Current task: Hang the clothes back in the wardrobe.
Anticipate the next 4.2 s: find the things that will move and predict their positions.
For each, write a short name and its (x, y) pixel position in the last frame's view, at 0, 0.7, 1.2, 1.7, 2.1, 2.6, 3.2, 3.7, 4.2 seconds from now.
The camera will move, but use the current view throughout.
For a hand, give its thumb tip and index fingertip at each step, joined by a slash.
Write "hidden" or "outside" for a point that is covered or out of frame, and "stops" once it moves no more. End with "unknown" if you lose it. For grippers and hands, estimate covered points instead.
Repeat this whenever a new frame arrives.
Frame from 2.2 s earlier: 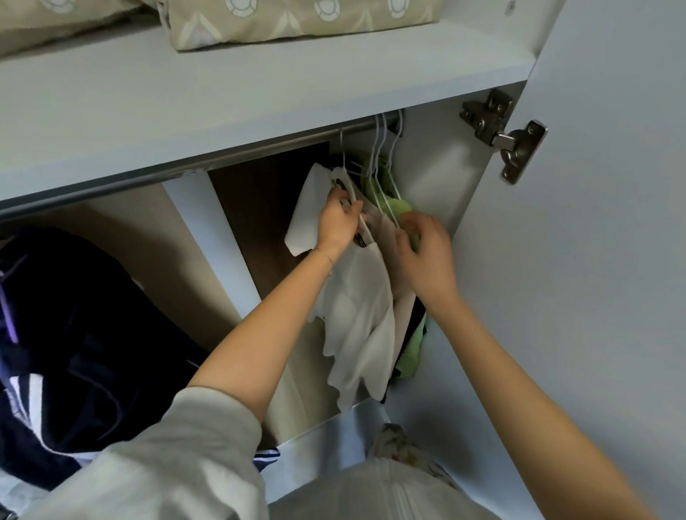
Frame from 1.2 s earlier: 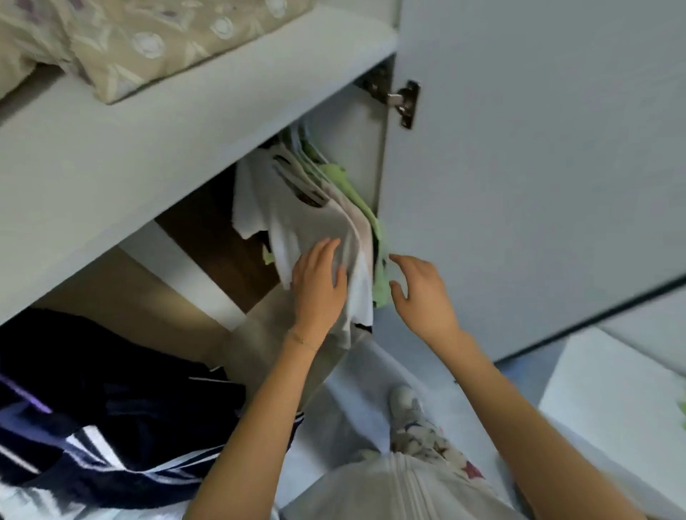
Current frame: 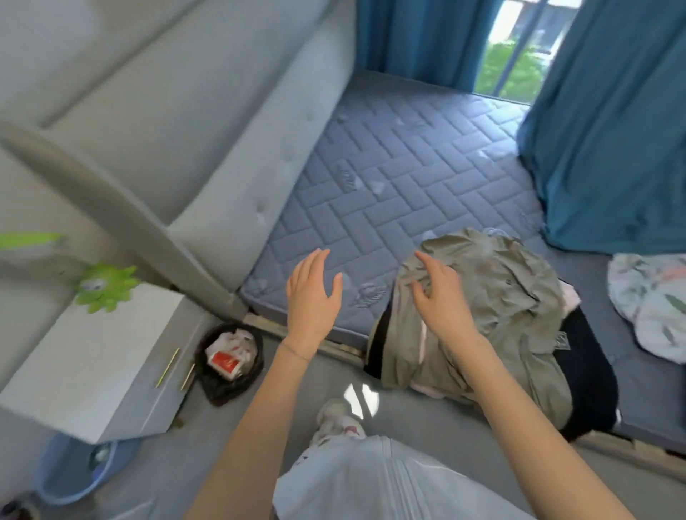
olive zip jacket on hanger: (488, 311) (488, 311) (488, 311) (488, 311) (483, 305) (485, 310) (491, 306) (487, 308) (473, 316)
pink top on hanger: (568, 297) (568, 297) (568, 297) (568, 297) (568, 297) (568, 297) (568, 297) (568, 297) (545, 302)
left hand: (343, 272)/(330, 250) (487, 230)/(486, 214) (493, 245)/(486, 232) (483, 261)/(479, 248) (492, 260)/(485, 250) (501, 266)/(495, 257) (499, 265)/(496, 257) (495, 257)/(486, 260) (481, 272)/(477, 273)
right hand: (420, 281)/(424, 253) (555, 251)/(561, 235) (541, 257)/(543, 245) (509, 259)/(523, 253) (516, 260)/(519, 260) (517, 269)/(520, 267) (523, 268)/(521, 269) (504, 272)/(501, 262) (515, 274)/(516, 266)

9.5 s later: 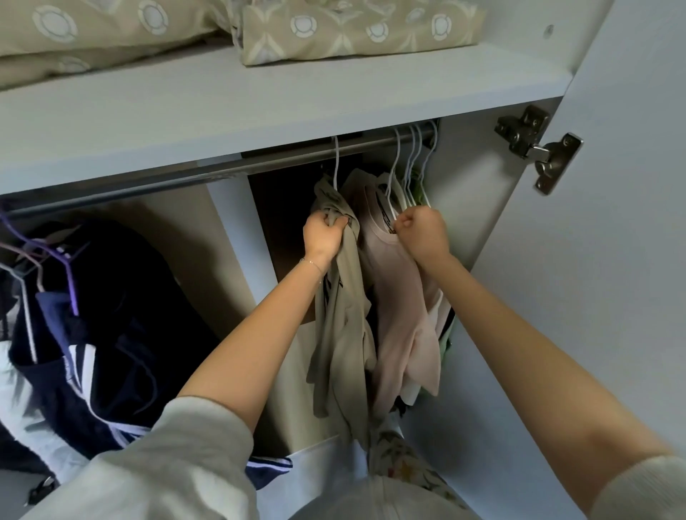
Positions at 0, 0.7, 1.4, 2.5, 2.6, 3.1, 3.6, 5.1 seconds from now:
olive zip jacket on hanger: (343, 311) (375, 316) (360, 287) stops
pink top on hanger: (399, 300) (429, 349) (424, 279) stops
left hand: (344, 218)/(341, 220) (382, 224)/(381, 231) (426, 381)/(432, 342) unknown
right hand: (402, 223)/(397, 231) (410, 228)/(406, 216) (500, 469)/(527, 425) unknown

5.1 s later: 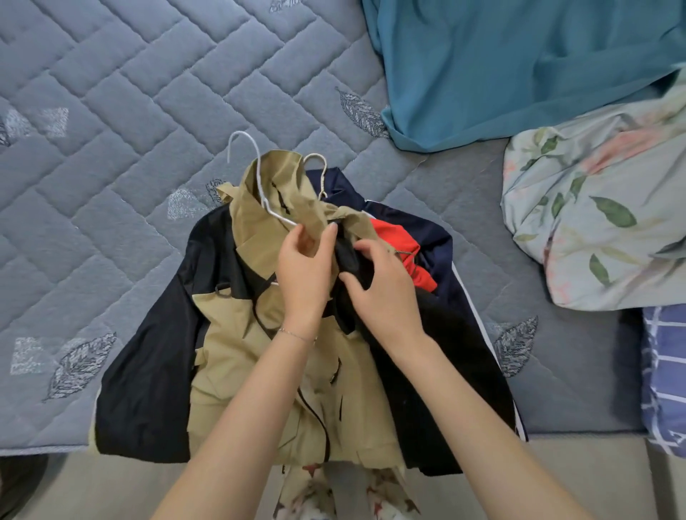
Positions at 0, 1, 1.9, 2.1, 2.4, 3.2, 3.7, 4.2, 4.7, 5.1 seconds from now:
tan and black jacket on hanger: (311, 343) (286, 358) outside hidden hidden hidden hidden hidden hidden hidden
red collared shirt on hanger: (401, 252) (354, 235) (288, 337) (224, 489) outside hidden hidden hidden hidden hidden
left hand: (329, 226)/(305, 225) (313, 307)/(300, 302) (116, 482)/(150, 502) unknown
right hand: (343, 276)/(351, 250) (341, 238)/(356, 218) (190, 378)/(224, 415) unknown

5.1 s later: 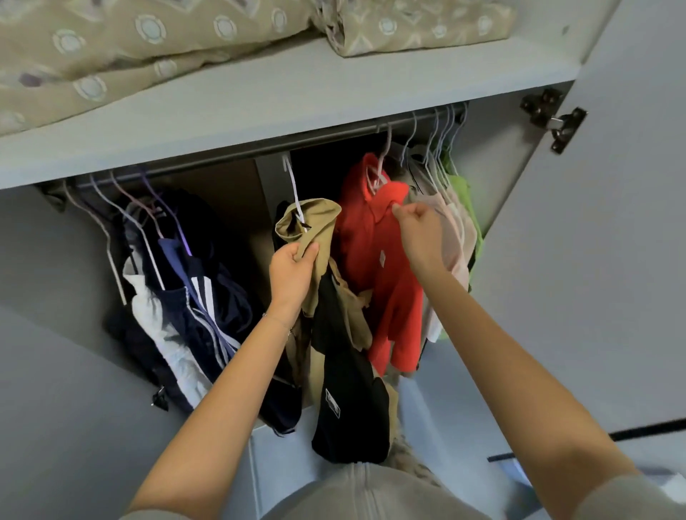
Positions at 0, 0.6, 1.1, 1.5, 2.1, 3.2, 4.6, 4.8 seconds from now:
tan and black jacket on hanger: (343, 338) (351, 296) (362, 283) (376, 280) (393, 267) (376, 314) stops
red collared shirt on hanger: (384, 268) (390, 242) (394, 246) (405, 256) stops
left hand: (315, 242)/(313, 263) (328, 212)/(327, 229) (348, 195)/(351, 206) (371, 192)/(372, 201) (393, 195)/(392, 200) outside unknown
right hand: (395, 205)/(400, 218) (403, 185)/(408, 190) (410, 188)/(413, 194) (438, 192)/(431, 185) (436, 205)/(429, 193) unknown

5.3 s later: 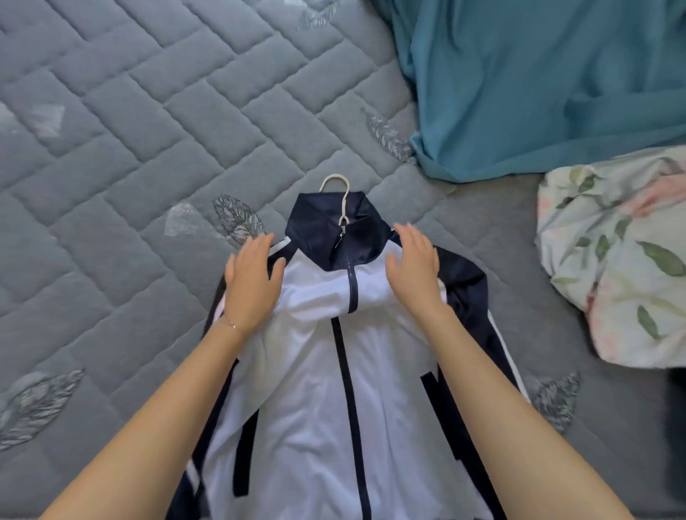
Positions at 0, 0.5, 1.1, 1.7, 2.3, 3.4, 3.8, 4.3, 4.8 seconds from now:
white and navy track jacket on hanger: (343, 365) (350, 394) outside hidden hidden hidden hidden hidden hidden
left hand: (278, 256)/(269, 233) (262, 282)/(256, 300) unknown
right hand: (388, 252)/(395, 223) (353, 270)/(370, 272) unknown

